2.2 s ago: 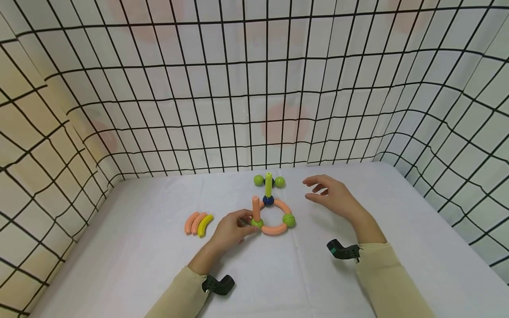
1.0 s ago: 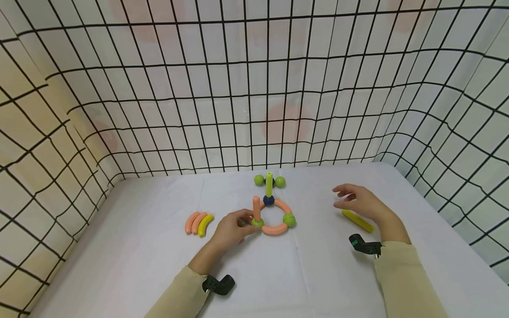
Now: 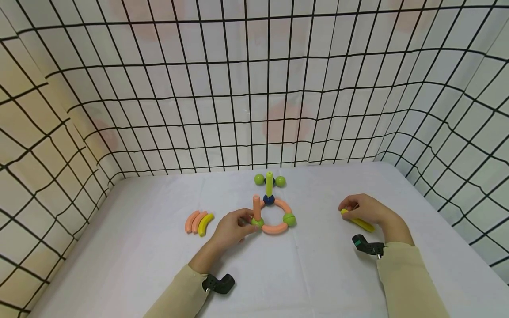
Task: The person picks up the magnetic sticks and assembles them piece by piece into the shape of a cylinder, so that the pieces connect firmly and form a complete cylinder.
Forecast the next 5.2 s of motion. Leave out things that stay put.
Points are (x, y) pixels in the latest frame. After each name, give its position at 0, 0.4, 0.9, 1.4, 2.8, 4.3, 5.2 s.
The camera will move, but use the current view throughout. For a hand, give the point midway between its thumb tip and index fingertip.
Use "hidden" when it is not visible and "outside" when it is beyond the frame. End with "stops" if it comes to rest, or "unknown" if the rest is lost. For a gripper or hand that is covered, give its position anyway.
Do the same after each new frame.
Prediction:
straight yellow magnetic stick: (358, 221) (356, 220) (350, 218) (338, 213) (304, 206) (289, 203) (290, 205)
right hand: (343, 213) (342, 213) (337, 209) (327, 204) (303, 195) (291, 194) (289, 215)

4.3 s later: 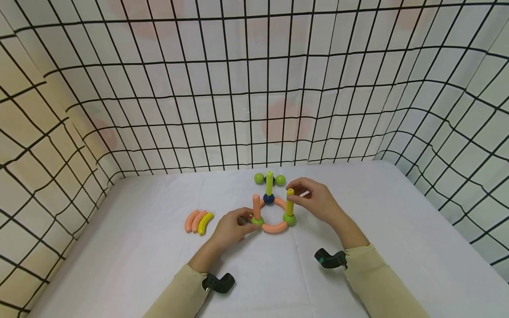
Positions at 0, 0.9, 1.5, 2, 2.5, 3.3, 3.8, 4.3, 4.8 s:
left hand: (263, 220) (263, 221) (262, 219) (262, 219) (260, 216) (258, 182) (264, 177) stops
right hand: (291, 193) (289, 214) (291, 216) stops

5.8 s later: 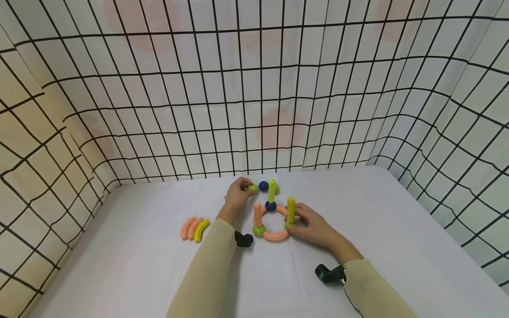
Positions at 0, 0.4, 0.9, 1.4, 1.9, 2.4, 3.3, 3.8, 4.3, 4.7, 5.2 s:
green magnetic ball: (253, 189) (253, 191) (253, 185) (262, 176) (270, 173) stops
left hand: (258, 188) (257, 189) (258, 182) (266, 174) (274, 172) (272, 172) (274, 173) (266, 171) (263, 181) (267, 184) (268, 186)

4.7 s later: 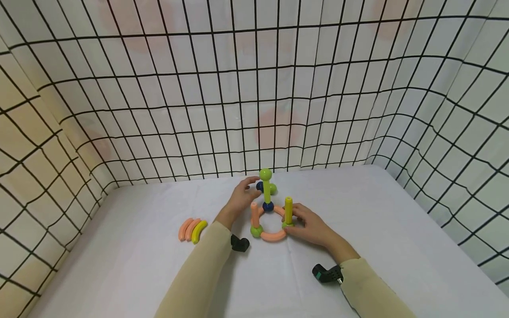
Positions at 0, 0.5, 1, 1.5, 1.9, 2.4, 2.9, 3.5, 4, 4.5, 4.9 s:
dark blue magnetic ball: (261, 186) (261, 188) (260, 189) (258, 194) (256, 198) (250, 202) (246, 198) (252, 198) stops
left hand: (264, 184) (265, 186) (266, 190) (265, 193) (262, 195) (255, 199) (250, 195) (256, 196) (258, 199) stops

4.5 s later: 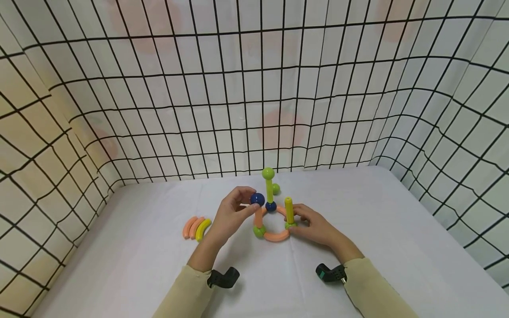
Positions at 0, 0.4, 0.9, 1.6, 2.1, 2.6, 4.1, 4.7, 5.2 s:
pink magnetic ring assembly with ball joints: (275, 223) (276, 223) (275, 223) (275, 224) (274, 229) (275, 237) (276, 237) (275, 234) (273, 230)
straight yellow magnetic stick: (289, 210) (291, 211) (290, 211) (290, 211) (290, 218) (292, 226) (294, 226) (290, 221) (287, 216)
straight lime green magnetic stick: (270, 191) (270, 191) (270, 191) (270, 191) (267, 195) (269, 202) (275, 200) (270, 193) (267, 191)
green magnetic ball: (276, 189) (276, 189) (276, 189) (276, 189) (276, 189) (276, 189) (274, 186) (268, 173) (265, 171)
dark blue magnetic ball: (258, 200) (258, 200) (258, 201) (258, 202) (256, 206) (256, 214) (257, 214) (254, 213) (252, 210)
left hand: (261, 199) (262, 199) (262, 199) (252, 199) (254, 201) (269, 203) (277, 206) (274, 197) (271, 194)
right hand: (288, 220) (289, 218) (290, 218) (289, 221) (289, 228) (290, 235) (291, 238) (291, 233) (289, 229)

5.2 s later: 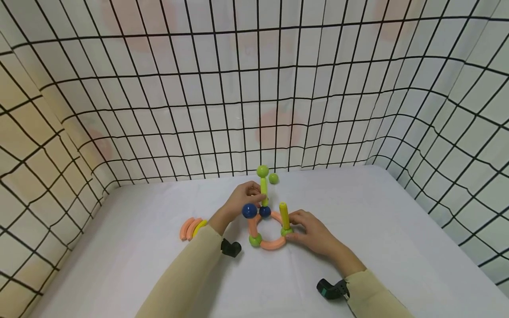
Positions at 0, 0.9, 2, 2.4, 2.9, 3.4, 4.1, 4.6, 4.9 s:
left hand: (268, 194) (266, 195) (266, 194) (266, 194) (266, 193) (249, 194) (219, 202) (192, 208) (190, 216)

